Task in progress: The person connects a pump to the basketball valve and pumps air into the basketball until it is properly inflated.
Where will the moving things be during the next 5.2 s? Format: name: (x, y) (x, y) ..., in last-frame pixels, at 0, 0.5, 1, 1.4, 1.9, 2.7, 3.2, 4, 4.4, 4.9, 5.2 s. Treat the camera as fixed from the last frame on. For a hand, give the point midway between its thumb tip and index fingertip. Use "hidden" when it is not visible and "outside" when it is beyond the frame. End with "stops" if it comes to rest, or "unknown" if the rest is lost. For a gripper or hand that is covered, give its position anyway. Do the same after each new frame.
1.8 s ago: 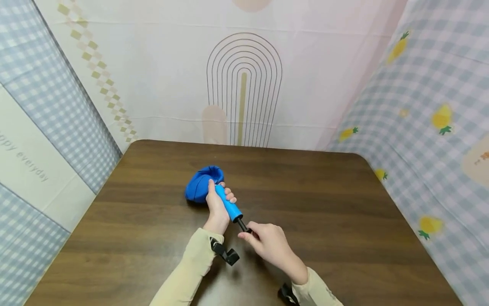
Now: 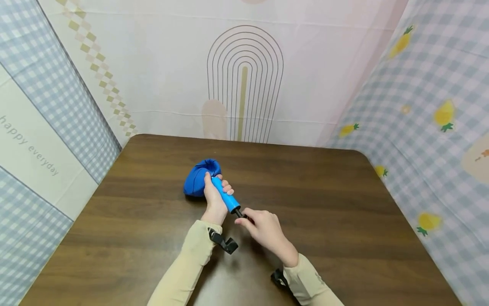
right hand: (243, 224) (263, 262) (247, 229) (256, 252) (250, 235) (255, 263) (240, 234) (242, 234) (253, 263) (243, 226) (249, 233)

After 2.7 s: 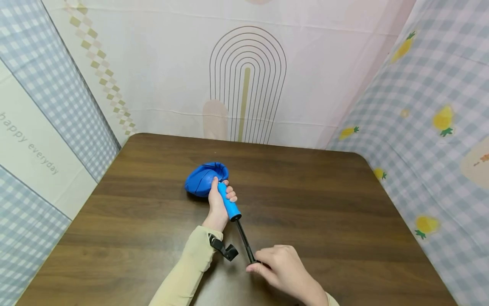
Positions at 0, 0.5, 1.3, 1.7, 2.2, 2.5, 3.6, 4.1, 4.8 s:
right hand: (257, 266) (242, 236) (244, 236) (255, 265) (244, 228) (250, 235) (263, 241) (251, 225) (266, 243)

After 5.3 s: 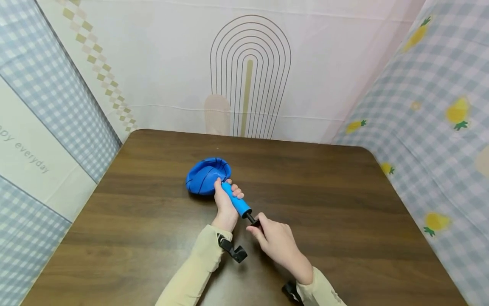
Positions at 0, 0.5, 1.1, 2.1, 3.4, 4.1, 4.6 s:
right hand: (255, 228) (270, 236) (257, 233) (258, 245) (257, 237) (266, 257) (248, 231)

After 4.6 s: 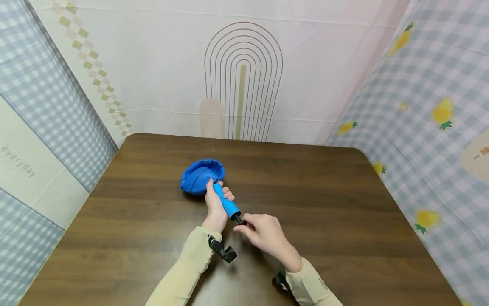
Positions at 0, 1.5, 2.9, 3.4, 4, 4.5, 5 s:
right hand: (243, 231) (258, 240) (247, 233) (254, 246) (251, 250) (243, 233) (251, 249)

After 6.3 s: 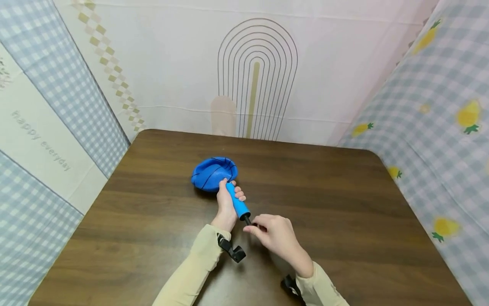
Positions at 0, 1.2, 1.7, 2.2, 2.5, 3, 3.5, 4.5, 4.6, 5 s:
right hand: (252, 233) (264, 262) (251, 234) (256, 247) (244, 228) (254, 250) (255, 256) (255, 256) (252, 246) (249, 257)

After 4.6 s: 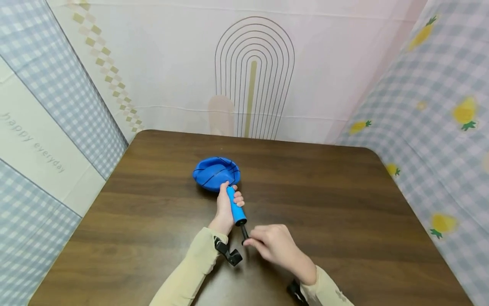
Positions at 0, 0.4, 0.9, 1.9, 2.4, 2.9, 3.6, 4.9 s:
right hand: (251, 245) (248, 256) (247, 236) (251, 254) (247, 236) (251, 272) (263, 259) (254, 240)

